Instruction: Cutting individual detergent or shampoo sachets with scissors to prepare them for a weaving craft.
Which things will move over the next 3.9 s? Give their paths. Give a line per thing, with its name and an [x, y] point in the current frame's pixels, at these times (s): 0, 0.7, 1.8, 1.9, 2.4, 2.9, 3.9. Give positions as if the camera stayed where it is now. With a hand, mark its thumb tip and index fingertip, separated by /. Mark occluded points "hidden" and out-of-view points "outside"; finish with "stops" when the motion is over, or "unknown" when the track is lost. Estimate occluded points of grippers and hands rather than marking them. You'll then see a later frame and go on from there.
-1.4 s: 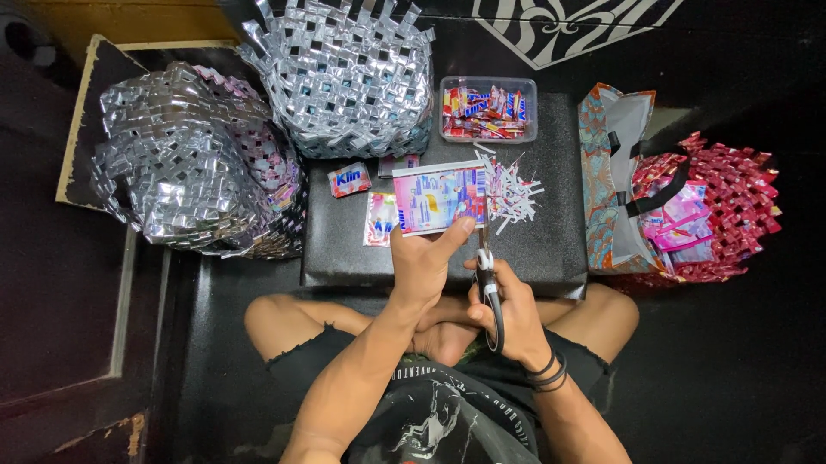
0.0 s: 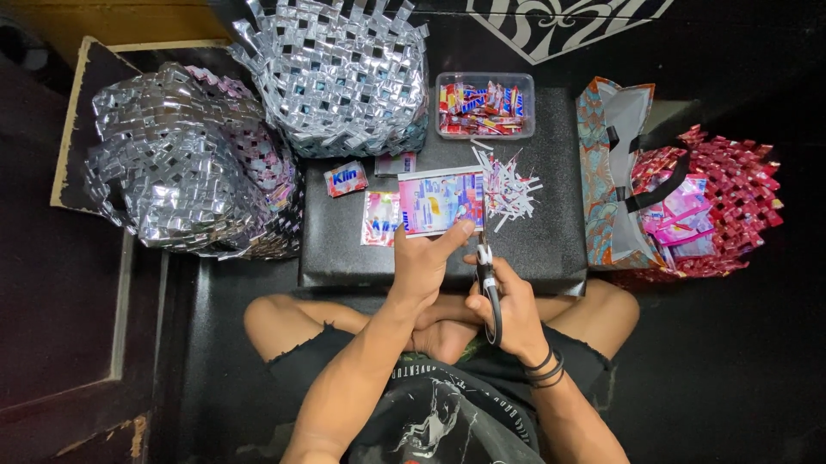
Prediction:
black and white scissors: [487, 271] [490, 267] [495, 266] [496, 266] [501, 262] [534, 235] [560, 219]
pink Klin detergent sachet: [441, 201] [449, 205] [456, 210] [457, 210] [465, 211] [448, 205] [461, 215]
left hand: [474, 224]/[457, 212] [479, 229]/[463, 213] [486, 237]/[464, 210] [486, 237]/[465, 209] [496, 239]/[477, 215] [473, 225]/[462, 215] [445, 239]/[440, 191]
right hand: [463, 295]/[468, 260] [468, 291]/[473, 259] [474, 287]/[479, 258] [472, 287]/[479, 257] [479, 279]/[486, 254] [513, 249]/[543, 231] [532, 232]/[549, 194]

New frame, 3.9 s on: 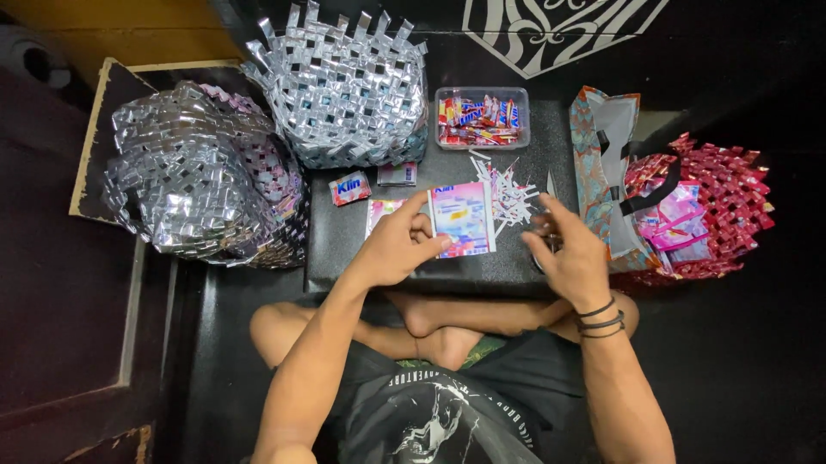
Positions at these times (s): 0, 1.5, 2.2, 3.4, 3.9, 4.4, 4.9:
pink Klin detergent sachet: [461, 219] [477, 225] [474, 233] [469, 243] [468, 254] stops
left hand: [446, 242]/[440, 197] [458, 232]/[454, 237] [458, 237]/[448, 247] [461, 246]/[428, 199] [487, 244]/[487, 231] [480, 243]/[482, 234] [475, 241]/[477, 232]
right hand: [529, 235]/[544, 198] [507, 233]/[507, 242] [509, 233]/[512, 247] [495, 242]/[503, 257] [494, 248]/[500, 262] [490, 247]/[498, 262] [485, 246]/[493, 258]

